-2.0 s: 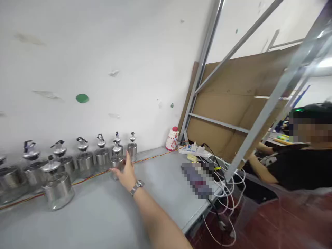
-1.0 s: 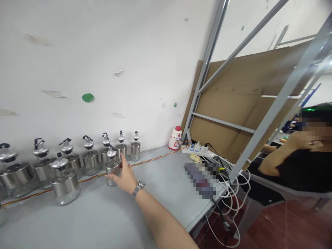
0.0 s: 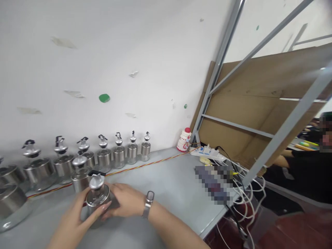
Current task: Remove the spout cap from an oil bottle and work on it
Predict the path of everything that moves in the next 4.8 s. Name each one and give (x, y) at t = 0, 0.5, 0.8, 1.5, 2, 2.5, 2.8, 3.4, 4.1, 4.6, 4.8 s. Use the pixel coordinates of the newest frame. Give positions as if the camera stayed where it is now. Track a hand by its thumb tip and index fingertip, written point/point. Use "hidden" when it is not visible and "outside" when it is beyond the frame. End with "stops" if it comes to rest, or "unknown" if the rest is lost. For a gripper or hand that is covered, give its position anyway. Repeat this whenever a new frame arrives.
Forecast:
glass oil bottle with steel sleeve: (99, 203) (100, 205) (98, 204) (73, 209) (79, 212) (90, 219) (92, 221) (92, 221) (95, 222) (78, 222) (81, 221)
silver and black spout cap: (96, 181) (100, 180) (97, 183) (113, 185) (118, 196) (119, 202) (118, 201) (117, 202) (120, 201) (120, 191) (123, 190)
left hand: (105, 202)/(99, 187) (108, 203)/(103, 187) (109, 203)/(99, 187) (79, 210)/(90, 186) (82, 216)/(99, 191) (91, 225)/(105, 197) (93, 231)/(105, 202) (93, 232)/(105, 202) (97, 230)/(106, 202) (90, 217)/(98, 196) (89, 219)/(100, 196)

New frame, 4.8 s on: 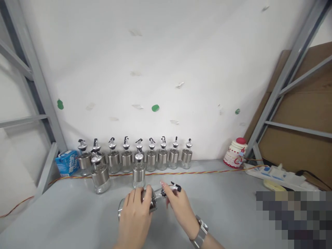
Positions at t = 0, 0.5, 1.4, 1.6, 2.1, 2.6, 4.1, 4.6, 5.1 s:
glass oil bottle with steel sleeve: (138, 204) (143, 212) (155, 231) (158, 223) (156, 220) (158, 219) (153, 229) (142, 231) (140, 232)
silver and black spout cap: (170, 190) (177, 199) (175, 201) (171, 191) (169, 188) (171, 187) (173, 195) (172, 197) (172, 202)
right hand: (163, 184)/(168, 200) (165, 203)/(180, 202) (169, 204)/(175, 208) (167, 194)/(170, 200) (163, 189)/(169, 193) (162, 188)/(164, 192) (170, 197)/(169, 195) (168, 204)/(167, 198) (166, 208)/(165, 203)

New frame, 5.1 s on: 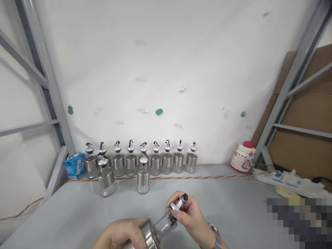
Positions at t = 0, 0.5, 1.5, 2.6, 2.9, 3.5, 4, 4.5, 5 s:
glass oil bottle with steel sleeve: (145, 238) (137, 205) (128, 181) stops
silver and black spout cap: (177, 207) (188, 180) (171, 194) (161, 201) (162, 199) (158, 200) (160, 206) (163, 211) (160, 208)
left hand: outside/(153, 241) (146, 199)/(146, 192) (136, 183)/(124, 169) (163, 205)/(164, 192) (165, 206)/(166, 194) (162, 201)/(165, 204) (166, 215)/(163, 211) (165, 220)/(168, 214) (160, 215)/(164, 210)
right hand: (171, 213)/(170, 208) (191, 174)/(184, 181) (170, 190)/(167, 193) (166, 193)/(164, 204) (169, 193)/(170, 207) (166, 196)/(166, 209) (168, 190)/(168, 211) (165, 193)/(173, 216) (162, 195)/(165, 213)

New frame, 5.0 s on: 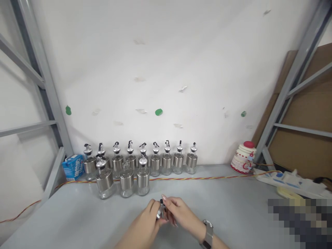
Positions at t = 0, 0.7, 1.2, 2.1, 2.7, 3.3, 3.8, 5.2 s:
silver and black spout cap: (160, 210) (165, 208) (155, 202) (164, 202) (163, 209) (163, 204) (164, 207) (155, 205)
left hand: (160, 217)/(164, 212) (162, 217)/(164, 214) (157, 207)/(156, 198) (159, 207)/(156, 210) (162, 213)/(161, 204) (159, 208)/(158, 205) (159, 210)/(159, 213) (155, 209)/(156, 203)
right hand: (163, 197)/(165, 215) (166, 197)/(165, 208) (167, 198)/(163, 197) (168, 189)/(172, 204) (164, 193)/(169, 211) (167, 190)/(172, 208) (165, 192)/(171, 210) (161, 204)/(164, 206)

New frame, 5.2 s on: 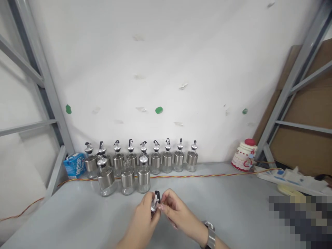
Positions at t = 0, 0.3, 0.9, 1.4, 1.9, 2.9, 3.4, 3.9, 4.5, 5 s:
silver and black spout cap: (156, 202) (157, 204) (162, 195) (159, 206) (161, 207) (162, 207) (161, 206) (158, 205) (161, 208) (158, 205)
left hand: (155, 206)/(157, 201) (155, 209)/(155, 192) (162, 204)/(159, 190) (162, 212)/(164, 212) (161, 212)/(164, 214) (157, 210)/(161, 207) (152, 210)/(159, 202) (155, 209)/(158, 196) (159, 212)/(160, 208) (158, 207)/(157, 206)
right hand: (161, 202)/(164, 203) (160, 206)/(162, 202) (171, 192)/(171, 202) (162, 208)/(167, 212) (163, 210)/(168, 214) (166, 195)/(168, 211) (162, 197)/(166, 214) (159, 202)/(157, 204) (162, 211)/(157, 205) (163, 209)/(160, 198)

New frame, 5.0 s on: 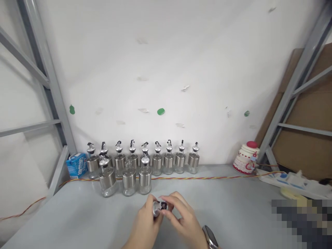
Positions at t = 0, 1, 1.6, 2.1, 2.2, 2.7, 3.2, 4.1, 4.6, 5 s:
silver and black spout cap: (159, 207) (159, 208) (164, 217) (164, 216) (164, 216) (163, 206) (164, 213) (165, 213) (167, 211) (167, 214)
left hand: (159, 209)/(158, 207) (159, 212)/(159, 213) (164, 219)/(163, 221) (165, 223)/(164, 220) (167, 223)/(165, 221) (161, 196)/(167, 210) (161, 198)/(168, 222) (163, 198)/(164, 214) (166, 197)/(166, 212) (166, 198)/(168, 216)
right hand: (165, 211)/(161, 199) (169, 200)/(165, 208) (169, 195)/(172, 213) (168, 195)/(169, 211) (170, 195)/(170, 210) (176, 188)/(175, 206) (168, 196)/(174, 209) (169, 198)/(177, 213) (171, 195)/(179, 207) (170, 194)/(174, 208)

